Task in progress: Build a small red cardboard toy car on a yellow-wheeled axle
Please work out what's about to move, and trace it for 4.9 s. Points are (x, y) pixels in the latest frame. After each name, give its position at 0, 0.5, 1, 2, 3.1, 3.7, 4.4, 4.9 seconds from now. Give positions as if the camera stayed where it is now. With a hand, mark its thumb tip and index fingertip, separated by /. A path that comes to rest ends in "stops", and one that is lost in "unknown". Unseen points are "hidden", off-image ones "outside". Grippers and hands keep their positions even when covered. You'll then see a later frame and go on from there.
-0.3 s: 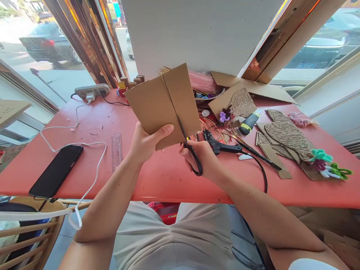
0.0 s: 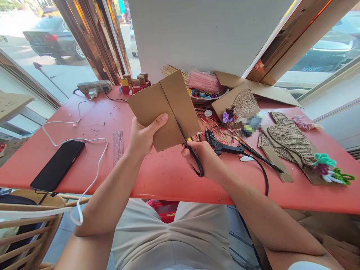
brown cardboard sheet: (165, 110) (165, 112) (168, 115) (171, 116) (163, 111) (172, 128) (169, 130) (169, 126)
narrow cardboard strip: hidden hidden hidden hidden hidden hidden (201, 127) (210, 125)
black-handled scissors: (190, 148) (188, 150) (191, 150) (190, 148) (190, 152) (223, 124) (226, 126) (238, 124)
left hand: (171, 114)/(163, 105) (175, 116)/(163, 104) (179, 120)/(168, 112) (181, 121)/(170, 115) (169, 112)/(162, 110) (191, 130)/(177, 122) (192, 125)/(181, 122) (196, 125)/(180, 119)
right hand: (171, 146)/(188, 158) (169, 149)/(187, 162) (175, 145)/(192, 163) (169, 147)/(188, 161) (173, 151)/(191, 164) (189, 129)/(210, 137) (190, 130)/(215, 140) (199, 130)/(223, 141)

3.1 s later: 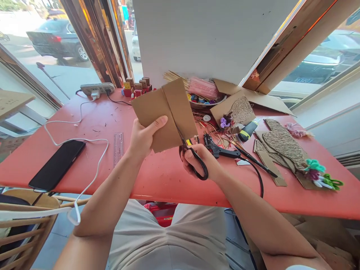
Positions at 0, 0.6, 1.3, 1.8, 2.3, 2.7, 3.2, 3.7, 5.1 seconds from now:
brown cardboard sheet: (165, 115) (174, 131) (171, 133) (171, 129) (99, 125) (178, 119) (232, 107) hidden (231, 130)
narrow cardboard strip: hidden hidden (201, 131) (210, 129) (281, 129) (312, 119) (271, 121) (214, 125) (166, 133)
black-handled scissors: (190, 154) (221, 129) (225, 130) (235, 129) (323, 136) (345, 134) (303, 127) (248, 116) (191, 146)
left hand: (172, 116)/(163, 113) (191, 133)/(177, 125) (193, 129)/(182, 125) (197, 129)/(181, 122) (107, 100)/(94, 98) (196, 116)/(182, 112) (236, 107)/(228, 105) (204, 140)/(193, 135) (175, 138)/(168, 133)
right hand: (175, 152)/(190, 166) (190, 133)/(209, 140) (191, 134)/(214, 143) (199, 133)/(221, 145) (269, 123)/(264, 129) (310, 117)/(292, 116) (265, 120)/(253, 126) (208, 119)/(225, 129) (183, 148)/(192, 141)

